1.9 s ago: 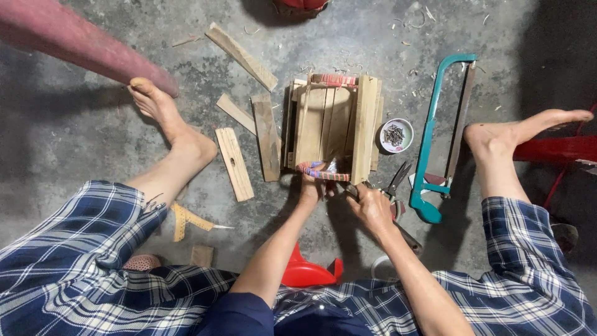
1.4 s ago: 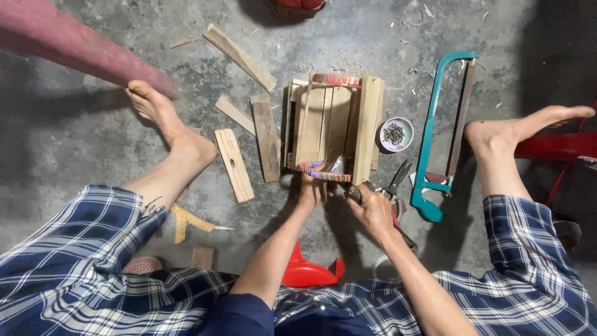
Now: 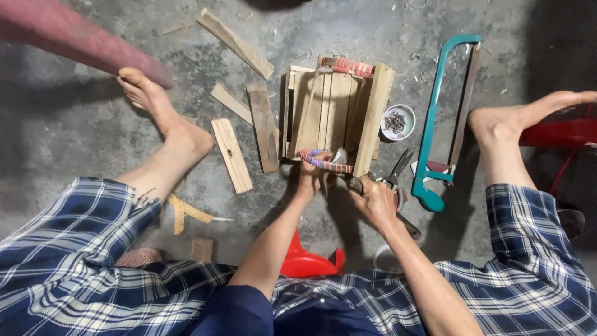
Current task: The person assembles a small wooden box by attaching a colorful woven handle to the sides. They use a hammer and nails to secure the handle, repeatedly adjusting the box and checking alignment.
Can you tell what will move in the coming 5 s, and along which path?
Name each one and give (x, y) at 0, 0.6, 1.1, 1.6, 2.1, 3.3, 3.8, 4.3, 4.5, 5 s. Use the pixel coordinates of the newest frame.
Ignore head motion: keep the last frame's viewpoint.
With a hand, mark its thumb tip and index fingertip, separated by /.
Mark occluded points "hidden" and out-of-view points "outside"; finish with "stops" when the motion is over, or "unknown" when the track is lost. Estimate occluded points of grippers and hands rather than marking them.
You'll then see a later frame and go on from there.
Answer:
wooden slat frame with colorful woven rings: (345, 118) (342, 113) (349, 110) (389, 112) (364, 115) (339, 117) (331, 114) (333, 109) (331, 108) (332, 103)
claw hammer: (371, 197) (389, 213) (381, 219) (381, 219) (381, 219) (381, 219) (378, 216) (390, 210) (393, 208) (369, 184)
left hand: (334, 160)/(331, 152) (322, 163)/(329, 148) (325, 165)/(330, 161) (344, 168)/(339, 148) (335, 159)/(335, 161) (308, 158)/(310, 157) (307, 157)/(309, 157) (309, 156)/(311, 163) (314, 154)/(313, 164) (314, 170)/(310, 176)
right hand: (350, 193)/(358, 188) (369, 218)/(372, 212) (347, 204)/(360, 195) (368, 166)/(369, 168) (364, 168)/(365, 171) (352, 175)/(357, 179) (356, 214)/(362, 205) (369, 211)/(366, 202) (375, 216)/(369, 200) (355, 184)/(359, 174)

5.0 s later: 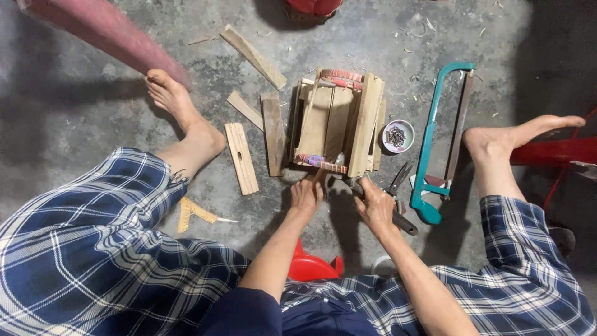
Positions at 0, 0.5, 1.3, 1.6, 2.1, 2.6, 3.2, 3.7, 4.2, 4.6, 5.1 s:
wooden slat frame with colorful woven rings: (338, 122) (342, 125) (342, 121) (340, 122) (370, 124) (364, 129) (365, 135) (385, 168) (403, 151) (403, 134) (386, 120)
claw hammer: (370, 199) (370, 204) (384, 226) (373, 250) stops
left hand: (318, 183)/(313, 190) (319, 188)/(313, 193) (316, 183)/(328, 167) (315, 184)/(326, 164) (317, 176)/(316, 161) (337, 163)/(336, 159) (328, 160)/(327, 152) (336, 147)/(338, 136) (333, 111)/(354, 105) (340, 142)/(351, 111) (339, 112)/(342, 103)
right hand: (357, 197)/(361, 187) (355, 199)/(359, 180) (367, 229)/(362, 215) (346, 226)/(357, 212) (360, 172)/(360, 175) (351, 175)/(349, 180) (332, 195)/(340, 192) (491, 173)/(458, 151) (485, 183)/(456, 163) (486, 184)/(462, 157) (470, 181)/(458, 155)

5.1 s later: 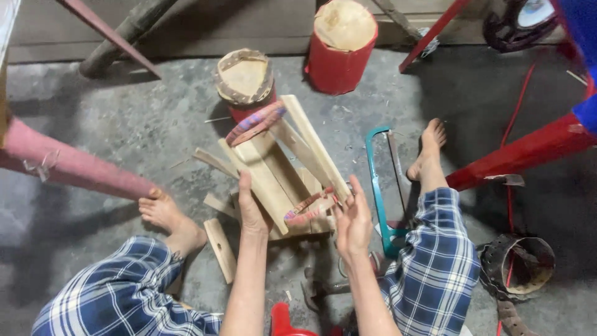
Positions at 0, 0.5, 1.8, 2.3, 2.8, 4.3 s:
wooden slat frame with colorful woven rings: (285, 164) (273, 168) (293, 182) (292, 182) (293, 184) (292, 180)
left hand: (239, 167)/(256, 161) (230, 164)/(244, 161) (262, 212)/(258, 205) (289, 224)/(282, 222) stops
right hand: (362, 193)/(354, 176) (345, 194)/(320, 187) (305, 219)/(308, 225) stops

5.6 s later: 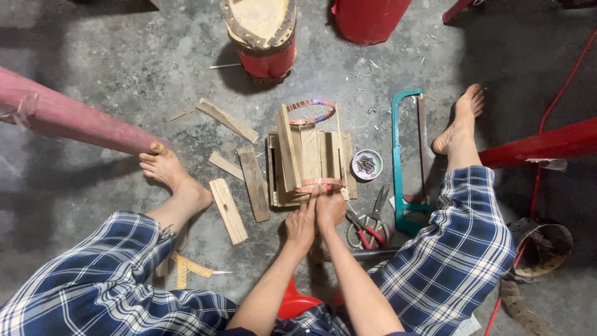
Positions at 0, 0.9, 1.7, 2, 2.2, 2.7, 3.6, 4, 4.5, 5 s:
right hand: (321, 189)/(325, 193) (376, 193)/(369, 180) (373, 188)/(374, 170) (374, 187)/(369, 172) (375, 186)/(370, 179) (376, 186)/(376, 171) (371, 187)/(371, 171) (377, 186)/(375, 175) stops

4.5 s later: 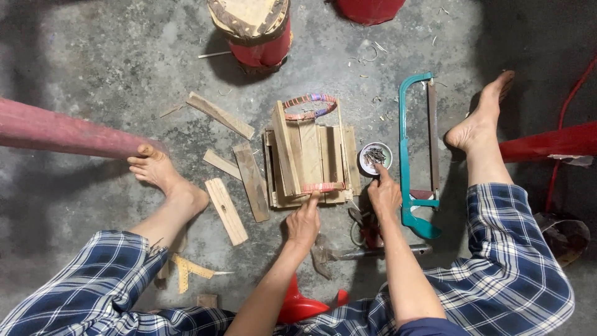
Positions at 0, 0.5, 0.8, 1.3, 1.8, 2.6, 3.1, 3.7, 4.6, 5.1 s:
small metal nail: hidden hidden hidden hidden hidden hidden hidden (371, 168) (350, 197) (327, 196)
right hand: (376, 182)/(375, 167) (377, 180)/(379, 169) (376, 180)/(376, 168) (375, 180)/(376, 164) (371, 180)/(371, 164) (375, 181)/(372, 169) (374, 180)/(369, 168) (369, 171)/(366, 167) (361, 195)/(358, 190) (327, 199)/(327, 196)

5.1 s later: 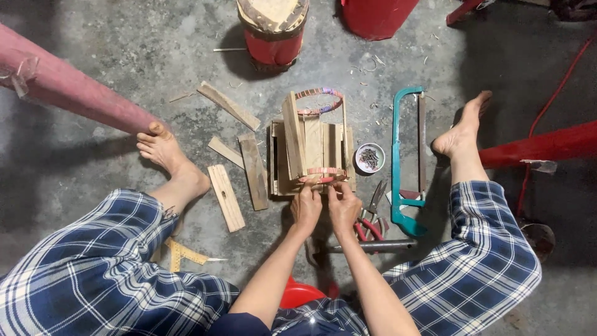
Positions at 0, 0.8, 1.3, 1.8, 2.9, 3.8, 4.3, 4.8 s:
claw hammer: (362, 247) (362, 247) (362, 247) (362, 247) (370, 222) (371, 196) stops
right hand: (331, 188)/(331, 185) (324, 184)/(323, 184) (322, 186)/(323, 187) (319, 190)/(321, 187) (356, 230)/(359, 224) (357, 200)/(360, 196) stops

